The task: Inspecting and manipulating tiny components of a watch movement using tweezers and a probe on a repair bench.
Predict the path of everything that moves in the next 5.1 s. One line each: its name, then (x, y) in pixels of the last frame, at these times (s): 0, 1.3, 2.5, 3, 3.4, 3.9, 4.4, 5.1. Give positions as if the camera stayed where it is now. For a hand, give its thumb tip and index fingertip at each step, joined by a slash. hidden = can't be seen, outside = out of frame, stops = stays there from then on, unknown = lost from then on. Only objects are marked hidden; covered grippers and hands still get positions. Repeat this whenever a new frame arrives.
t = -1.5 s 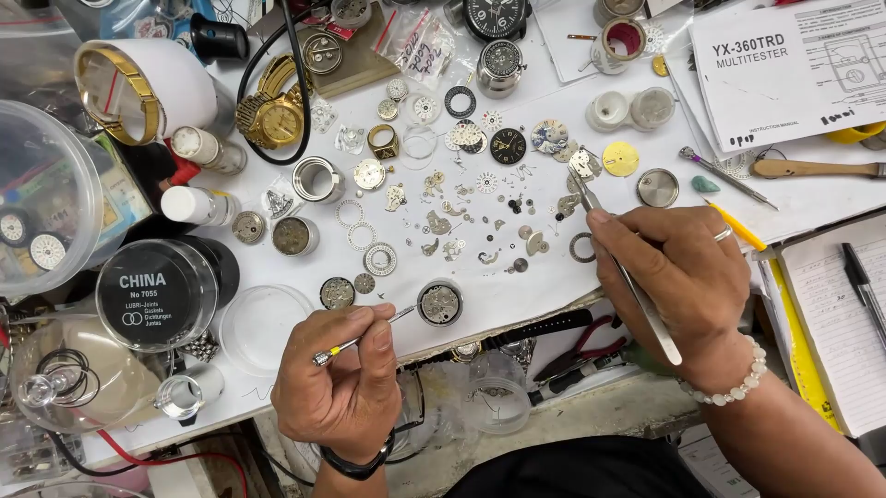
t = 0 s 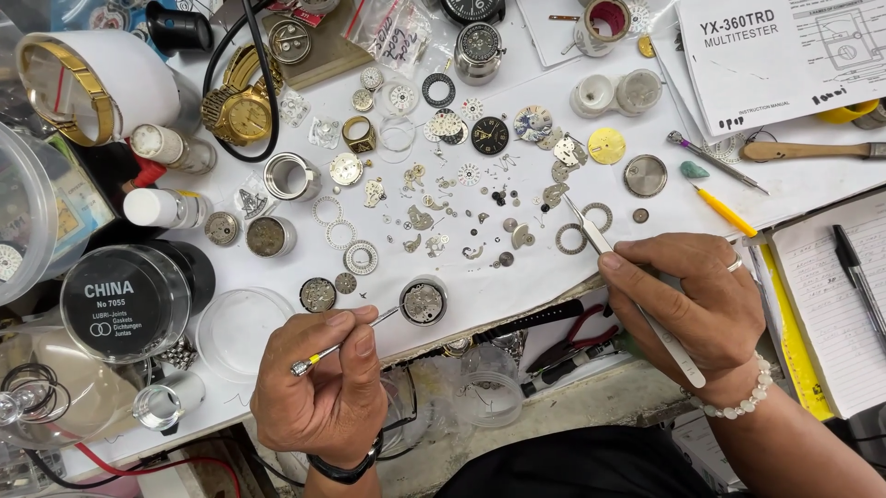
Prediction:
steel tweezers: (634, 292) (612, 274) (716, 282) (711, 281) (708, 282) (711, 278) (713, 280) (713, 286)
small curved metal movement plate: (551, 140) (546, 161) (581, 230) (573, 230) stops
right hand: (613, 256)/(604, 263) (586, 245)/(584, 249) (690, 272)/(688, 265) (684, 269)/(684, 262) (679, 273)/(682, 259) (679, 268)/(682, 258) (675, 266)/(681, 256) (668, 269)/(673, 255)

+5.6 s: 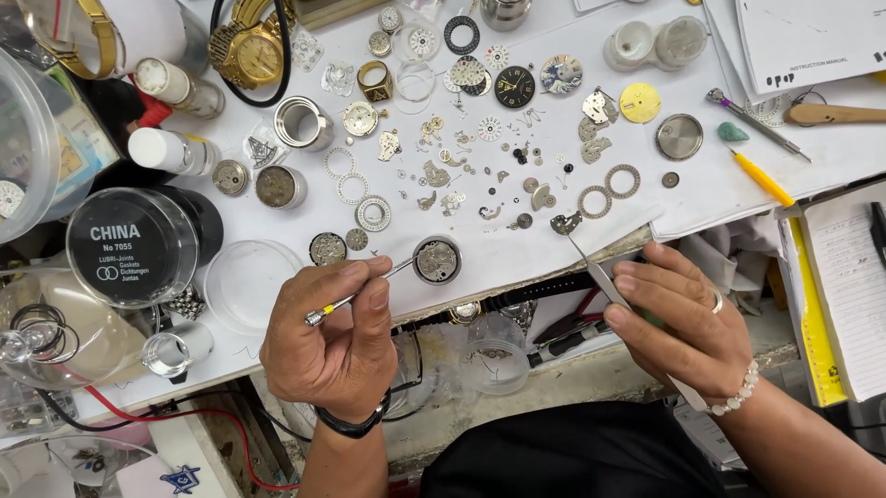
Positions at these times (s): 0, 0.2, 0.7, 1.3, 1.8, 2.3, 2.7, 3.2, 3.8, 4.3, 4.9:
steel tweezers: (637, 322) (634, 319) (632, 316) (632, 316) (633, 317) (630, 315) (631, 314) (637, 319) (722, 237) (697, 227) (676, 224)
right hand: (617, 315)/(611, 312) (615, 311)/(610, 309) (614, 312)/(611, 306) (611, 309)/(610, 307) (613, 312)/(615, 308) (608, 309)/(611, 305) (610, 310)/(614, 306) (613, 312)/(616, 308) (689, 214)/(716, 203) (672, 202)/(682, 198) (649, 205)/(653, 202)

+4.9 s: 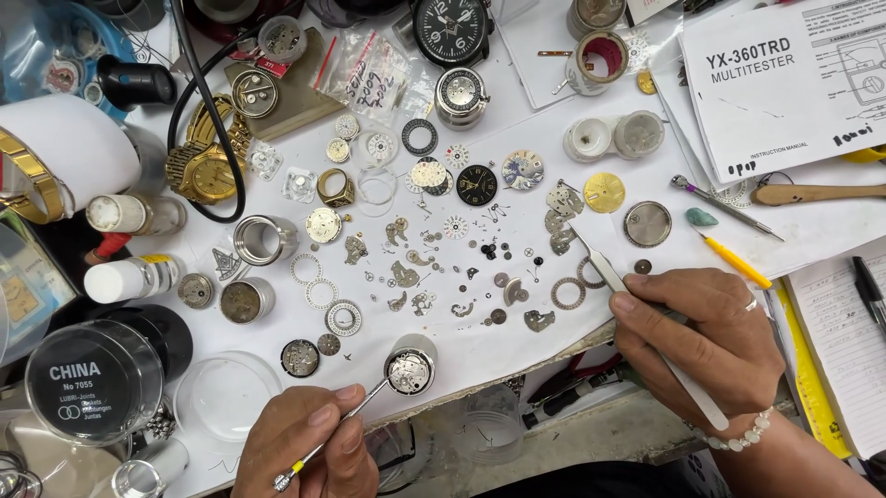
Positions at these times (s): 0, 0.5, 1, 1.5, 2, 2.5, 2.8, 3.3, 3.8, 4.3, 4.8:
steel tweezers: (648, 325) (650, 337) (647, 335) (647, 335) (648, 338) (649, 338) (651, 337) (650, 336) (666, 324) (717, 332) (703, 328)
broad silver movement plate: (563, 202) (566, 233) (564, 234) (564, 233) (563, 234) (562, 234) (563, 233) (563, 232) (565, 237) (584, 243) (583, 238)
right hand: (620, 300)/(622, 304) (627, 313)/(634, 328) (628, 313)/(633, 325) (629, 314)/(633, 322) (629, 318)/(633, 325) (631, 318)/(633, 324) (630, 315)/(633, 325) (630, 318)/(634, 324) (650, 310)/(663, 321) (682, 306)/(710, 306) (673, 309)/(703, 313)

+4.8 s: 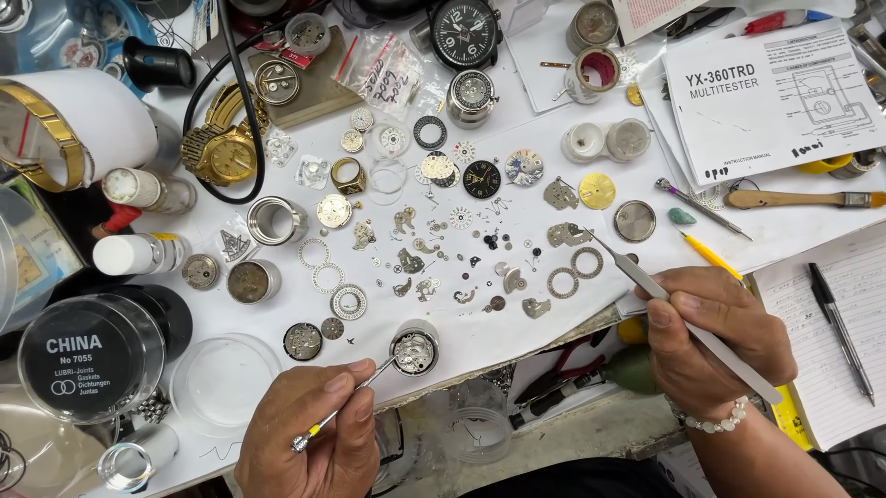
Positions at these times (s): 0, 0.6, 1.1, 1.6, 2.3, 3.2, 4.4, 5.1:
steel tweezers: (685, 315) (654, 307) (651, 307) (639, 305) (692, 315) (666, 320) (649, 315) (722, 303)
broad silver movement plate: (576, 235) (554, 214) (562, 198) (559, 196) (576, 230) (560, 229) stops
notched metal movement bridge: (561, 194) (561, 194) (561, 194) (561, 194) (561, 194) (561, 194) (571, 205) (588, 248)
right hand: (658, 299)/(685, 302) (619, 279)/(644, 285) (621, 287)/(637, 285) (615, 286)/(624, 289) (661, 291)/(683, 296) (636, 294)/(664, 306) (623, 294)/(637, 299) (702, 291)/(703, 292)

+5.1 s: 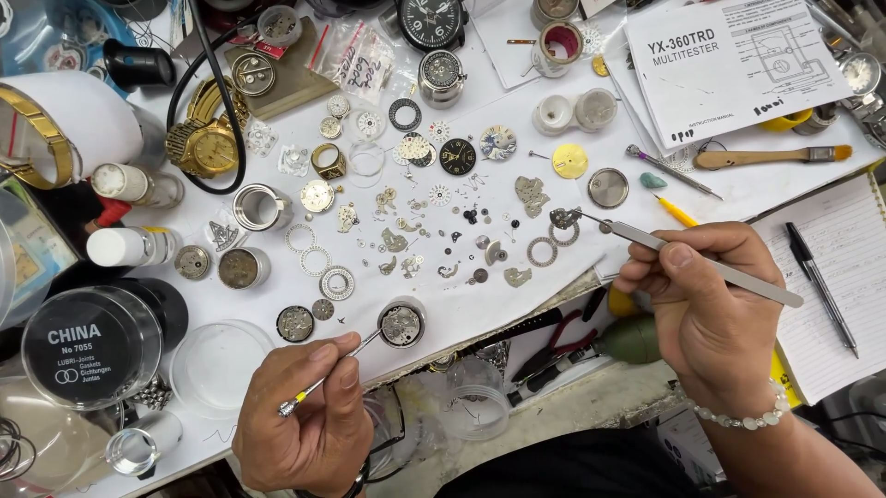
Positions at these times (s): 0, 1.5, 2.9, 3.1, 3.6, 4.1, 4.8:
steel tweezers: (691, 259) (688, 262) (580, 347) (580, 346) (580, 348) (571, 379) (565, 387)
notched metal movement bridge: (563, 217) (555, 220) (513, 263) (512, 262) (511, 263) (501, 300) (491, 305)
right hand: (671, 248)/(674, 249) (661, 248)/(666, 246) (562, 340)/(562, 339) (562, 341)/(562, 340) (559, 339)/(559, 340) (563, 380)/(558, 381) (556, 379)/(548, 383)

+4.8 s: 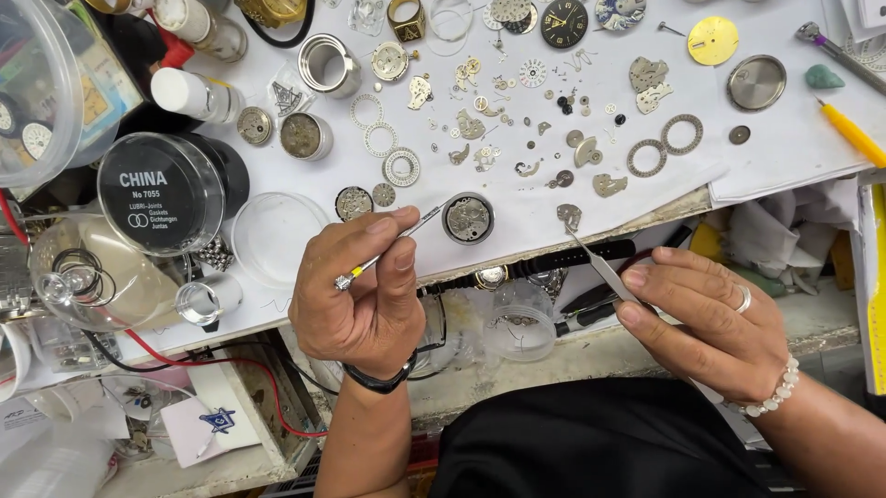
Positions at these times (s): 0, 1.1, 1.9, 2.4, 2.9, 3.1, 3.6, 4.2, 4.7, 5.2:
steel tweezers: (642, 314) (646, 313) (668, 322) (694, 281) (712, 284) (673, 318) (775, 247) (760, 233) stops
small curved metal movement plate: (609, 184) (609, 184) (609, 184) (618, 168) (619, 95) stops
notched metal movement bridge: (569, 216) (569, 214) (568, 216) (568, 216) (568, 216) (568, 216) (635, 178) (625, 182) stops
right hand: (632, 306)/(623, 307) (635, 313)/(628, 307) (640, 313)/(656, 309) (686, 254)/(677, 268) (678, 246)/(698, 257) (651, 300)/(657, 301) (755, 239)/(762, 228) (741, 226)/(749, 223) stops

